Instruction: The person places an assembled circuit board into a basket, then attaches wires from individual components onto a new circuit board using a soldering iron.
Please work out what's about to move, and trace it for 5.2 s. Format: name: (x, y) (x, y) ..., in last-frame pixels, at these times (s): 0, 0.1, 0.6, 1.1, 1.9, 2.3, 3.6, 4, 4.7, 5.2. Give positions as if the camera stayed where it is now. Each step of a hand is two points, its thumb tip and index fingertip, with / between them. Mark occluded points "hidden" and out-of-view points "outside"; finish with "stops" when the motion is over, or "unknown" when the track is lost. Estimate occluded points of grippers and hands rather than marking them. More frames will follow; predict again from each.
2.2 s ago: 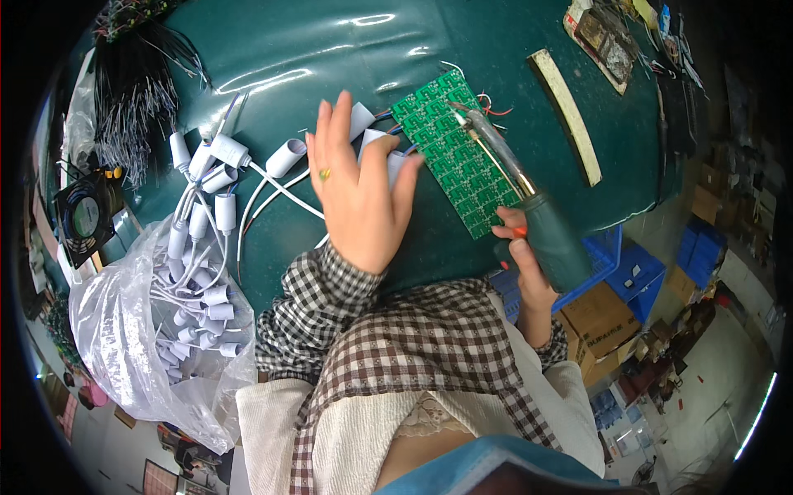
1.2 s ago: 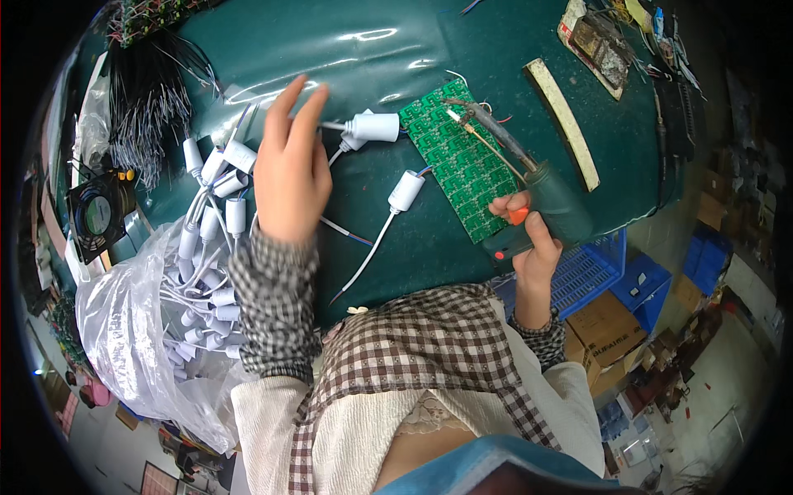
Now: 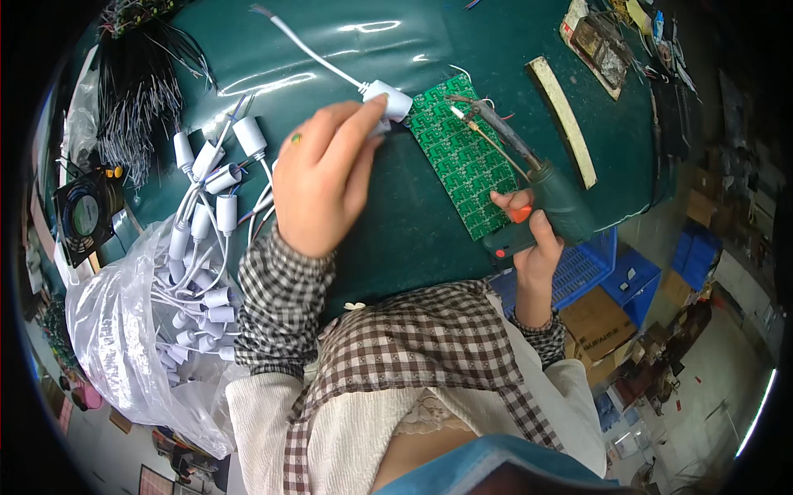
green-handled soldering gun: (545, 179) (546, 179) (550, 190) (547, 194) (514, 218) (504, 219) (511, 215) (523, 211) (528, 209) (520, 216)
left hand: (371, 145)/(382, 111) (393, 165)/(401, 133) (410, 156)/(406, 144) stops
right hand: (535, 213)/(529, 174) (535, 214)/(528, 179) (541, 225)/(537, 183) (536, 233)/(533, 195) (489, 252)/(506, 216) (476, 254)/(503, 213) (487, 250)/(504, 210) (495, 246)/(520, 202) (500, 246)/(522, 197) (493, 253)/(516, 204)

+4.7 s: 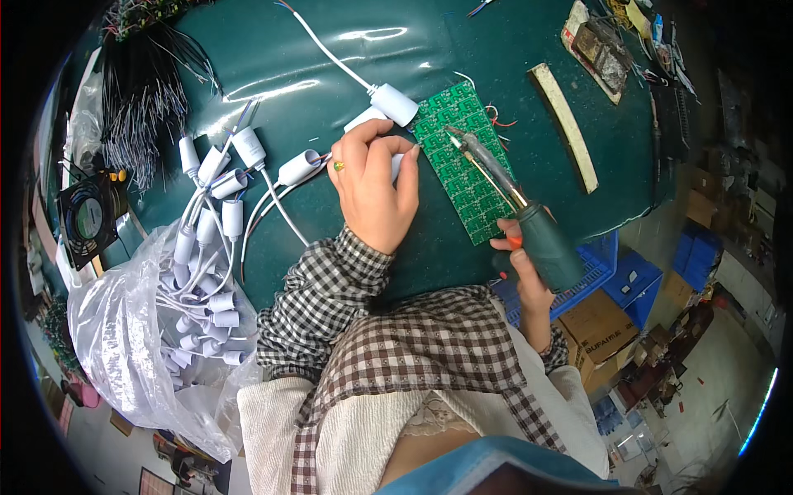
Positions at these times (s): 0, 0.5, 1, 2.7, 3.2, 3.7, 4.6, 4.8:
green-handled soldering gun: (530, 215) (522, 222) (509, 228) (502, 228) (512, 229) (515, 228) (527, 220) (533, 217)
right hand: (503, 252)/(524, 203) (496, 258)/(518, 210) (483, 262)/(509, 217) (475, 265)/(500, 224) (482, 264)/(510, 221) (483, 265)/(513, 221) (497, 254)/(524, 211) (502, 254)/(528, 211)

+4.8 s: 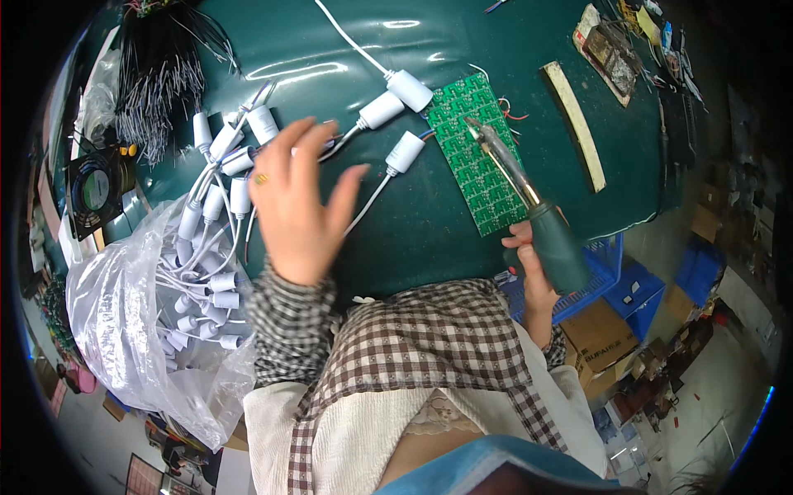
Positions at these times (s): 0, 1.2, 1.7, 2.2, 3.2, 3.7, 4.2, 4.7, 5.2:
green-handled soldering gun: (541, 212) (552, 200) (550, 209) (544, 222) (518, 234) (513, 232) (509, 233) (519, 235) (534, 225)
white lamp socket with cable: (317, 152) (378, 170) (384, 174) (395, 170) (416, 162) stops
left hand: (359, 166)/(337, 125) (389, 179)/(402, 158) (412, 175)/(415, 162) (420, 167)/(421, 156) (424, 155)/(422, 147) stops
right hand: (509, 247)/(536, 205) (544, 237)/(538, 200) (536, 250)/(527, 219) (524, 257)/(524, 218) (489, 269)/(516, 230) (485, 267)/(512, 228) (482, 265)/(511, 226) (486, 266)/(513, 232) (508, 261)/(519, 225)

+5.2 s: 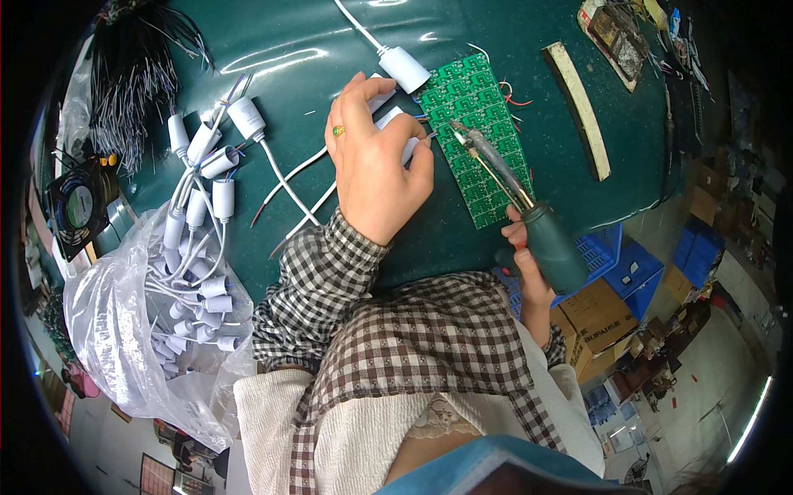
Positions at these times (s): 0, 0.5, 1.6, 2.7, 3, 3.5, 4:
green-handled soldering gun: (535, 214) (535, 212) (514, 219) (515, 219) (522, 220) (541, 208) (559, 214)
white lamp socket with cable: (410, 148) (410, 148) (412, 146) (414, 143) (414, 142) (406, 140) (398, 138)
right hand: (508, 253)/(519, 214) (523, 246)/(514, 226) (481, 255)/(513, 213) (483, 254)/(513, 212) (488, 252)/(519, 210) (513, 242)/(537, 198) (527, 246)/(547, 205)

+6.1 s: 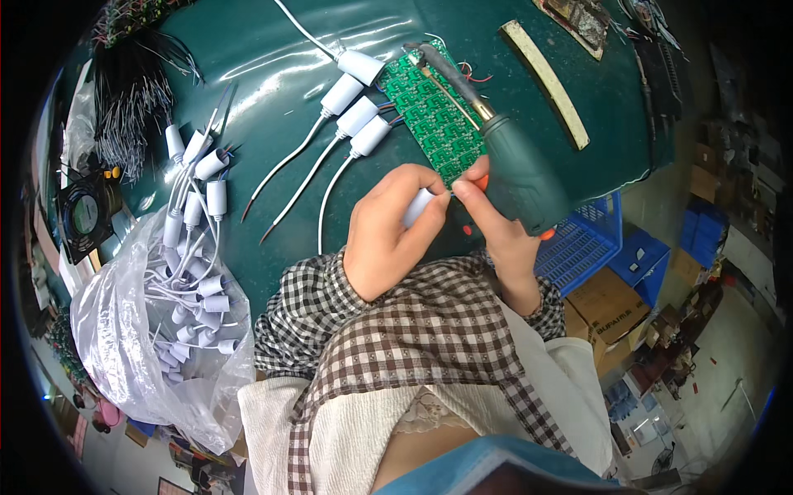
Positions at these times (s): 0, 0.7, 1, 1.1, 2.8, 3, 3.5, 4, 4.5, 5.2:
green-handled soldering gun: (498, 132) (540, 173) (535, 188) (530, 198) (493, 218) (498, 219) stops
white lamp socket with cable: (418, 207) (391, 156) (394, 152) (397, 150) hidden (397, 151) (397, 151) (397, 150) (396, 150) hidden
left hand: (439, 200)/(434, 194) (400, 147)/(396, 137) stops
right hand: (459, 183)/(473, 169) (517, 210)/(514, 190) (515, 226)/(509, 199) (503, 235)/(515, 192) (464, 255)/(493, 212) stops

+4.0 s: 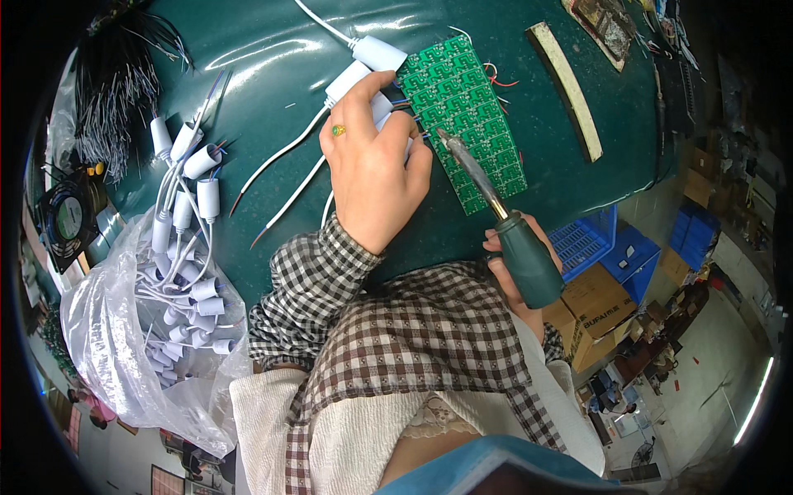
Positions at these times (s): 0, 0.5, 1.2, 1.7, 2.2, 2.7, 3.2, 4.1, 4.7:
left hand: (414, 140)/(408, 131) (414, 140)/(408, 131) (410, 138)/(404, 125) (421, 161)/(414, 132) (406, 167)/(422, 139) (415, 146)/(414, 137) (411, 145)/(407, 135) stops

